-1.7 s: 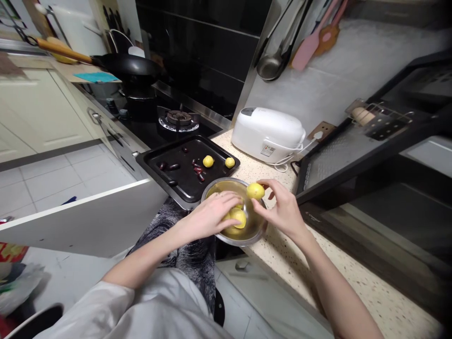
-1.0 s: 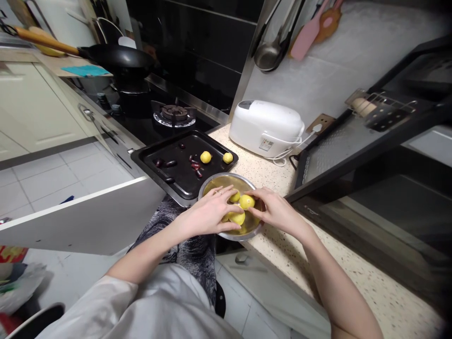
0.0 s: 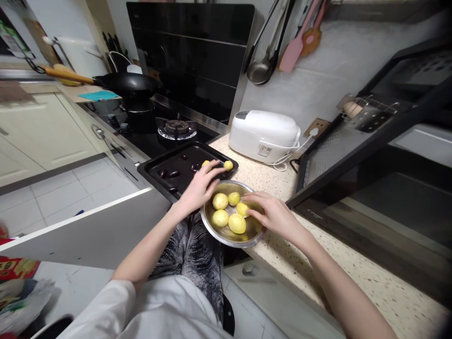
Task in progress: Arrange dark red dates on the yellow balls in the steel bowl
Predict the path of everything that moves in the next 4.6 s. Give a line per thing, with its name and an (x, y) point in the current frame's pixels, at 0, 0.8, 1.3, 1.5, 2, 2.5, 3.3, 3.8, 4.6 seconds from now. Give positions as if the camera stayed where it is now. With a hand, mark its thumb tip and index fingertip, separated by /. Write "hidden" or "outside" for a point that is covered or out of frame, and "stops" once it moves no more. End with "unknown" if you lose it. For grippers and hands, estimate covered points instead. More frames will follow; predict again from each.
yellow ball: (206, 165) (208, 169) (230, 190) (230, 202) (233, 207) stops
left hand: (219, 182)/(228, 171) (206, 174)/(212, 167) (233, 196)/(235, 185) (234, 210)/(238, 199) (233, 216)/(240, 202) (232, 217)/(239, 204) (231, 217)/(231, 212) (232, 219)/(241, 213) (224, 173)/(235, 165)
right hand: (248, 210)/(239, 202) (243, 211)/(236, 208) (239, 218)/(230, 216) (239, 221)/(232, 219) (243, 219)/(236, 218) (243, 215)/(236, 202) (240, 219)/(234, 201) (239, 220)/(231, 203) (244, 221)/(239, 210)

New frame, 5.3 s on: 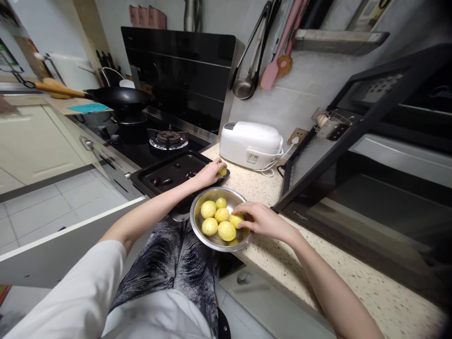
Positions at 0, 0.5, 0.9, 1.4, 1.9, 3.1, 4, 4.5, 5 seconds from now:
small yellow ball: (222, 170) (233, 200) (234, 206) (230, 208) stops
handful of dark red dates: (191, 175) (191, 175) (191, 175) (191, 175) (191, 177) (191, 188) (213, 208) (225, 196) (218, 204)
left hand: (222, 177)/(227, 171) (235, 207)/(239, 198) (235, 205)/(239, 204) (232, 204)/(235, 207) (204, 186)/(203, 169) (198, 189)/(201, 185) (223, 212)/(230, 205) (215, 210)/(225, 203) (217, 220)/(224, 213)
right hand: (237, 225)/(230, 216) (238, 221)/(233, 221) (240, 214)/(236, 214) (236, 211)/(231, 210) (235, 210)/(231, 207) (234, 209)/(229, 206) (233, 213)/(220, 202) (238, 201)/(234, 196) (229, 205)/(232, 205)

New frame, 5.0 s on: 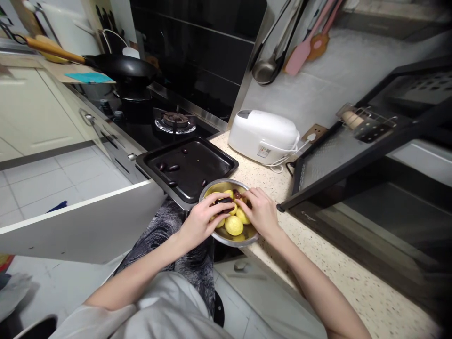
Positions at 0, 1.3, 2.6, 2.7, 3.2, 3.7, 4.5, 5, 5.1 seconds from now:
handful of dark red dates: (232, 199) (235, 200) (235, 204) stops
left hand: (227, 214)/(235, 207) (225, 210)/(232, 204) (225, 214)/(231, 212) (225, 213)/(229, 211) (227, 214)/(231, 212) (231, 211)/(231, 207) (200, 181)/(209, 177) (205, 179)/(209, 181) (212, 185)/(216, 185)
right hand: (238, 198)/(240, 199) (248, 201)/(245, 200) (247, 208)/(245, 207) (247, 212)/(245, 211) (245, 220)/(247, 218) (243, 217)/(246, 217) stops

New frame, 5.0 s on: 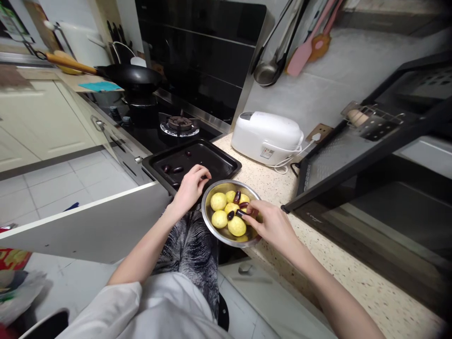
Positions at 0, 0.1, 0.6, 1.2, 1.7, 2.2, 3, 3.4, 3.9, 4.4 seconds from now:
dark red date: (203, 182) (211, 184) (225, 208) stops
small bunch of dark red dates: (174, 171) (174, 171) (174, 171) (175, 171) (176, 170) (180, 173) (216, 180) (239, 201) (236, 194) (232, 197)
left hand: (208, 180)/(212, 182) (215, 186)/(219, 186) (226, 208)/(233, 212) (186, 185)/(178, 166) (184, 177)/(181, 165) (184, 177)/(183, 170) (213, 183)/(219, 181) (237, 201)/(246, 200) (219, 193)/(227, 190) (221, 196)/(230, 193)
right hand: (245, 215)/(249, 217) (245, 215)/(249, 217) (245, 214)/(249, 217) (245, 214)/(249, 217) (245, 214)/(249, 217) (245, 213)/(249, 216) (247, 204)/(246, 203) (243, 205)/(240, 196) (242, 197)/(239, 193) (233, 199)/(229, 198)

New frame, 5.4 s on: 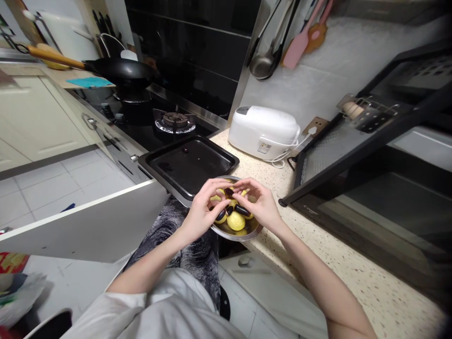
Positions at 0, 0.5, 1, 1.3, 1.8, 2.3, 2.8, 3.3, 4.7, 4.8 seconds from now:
dark red date: (185, 150) (185, 150) (185, 150) (185, 150) (185, 150) (185, 150) (186, 153) (187, 148) (197, 202) (197, 201)
left hand: (230, 201)/(233, 189) (223, 197)/(224, 183) (228, 192)/(231, 180) (228, 193)/(233, 181) (225, 194)/(228, 182) (220, 196)/(226, 188) (184, 159)/(194, 152) (182, 151)/(188, 153) (214, 196)/(218, 192) (211, 199)/(215, 193)
right hand: (233, 194)/(234, 188) (229, 199)/(228, 201) (231, 202)/(231, 200) (224, 208)/(229, 203) (244, 194)/(244, 190) (242, 195)/(238, 193) (245, 190)/(242, 190) (249, 189)/(245, 191) (257, 183)/(252, 184) (260, 182)/(256, 183)

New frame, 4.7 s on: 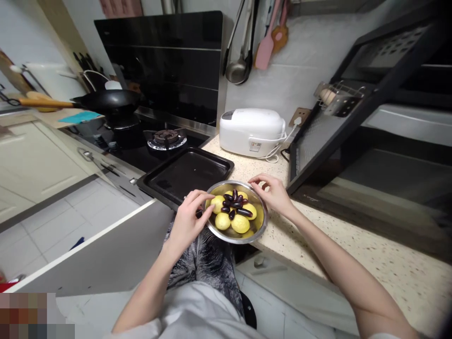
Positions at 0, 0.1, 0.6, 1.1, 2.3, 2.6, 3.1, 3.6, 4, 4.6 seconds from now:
large handful of dark red dates: (234, 204) (234, 204) (236, 207) (238, 207) (242, 210) (243, 210) (244, 202) (177, 171) (169, 175) (171, 179)
left hand: (214, 205)/(218, 199) (212, 208)/(215, 201) (235, 231)/(251, 197) (241, 229)/(249, 207) (250, 226)/(248, 210) (250, 219)/(250, 211) (250, 209)/(251, 205) (186, 173)/(183, 172) (175, 175)/(173, 174) (181, 181)/(182, 172)
right hand: (253, 183)/(249, 185) (256, 182)/(253, 183) (255, 188)/(252, 192) stops

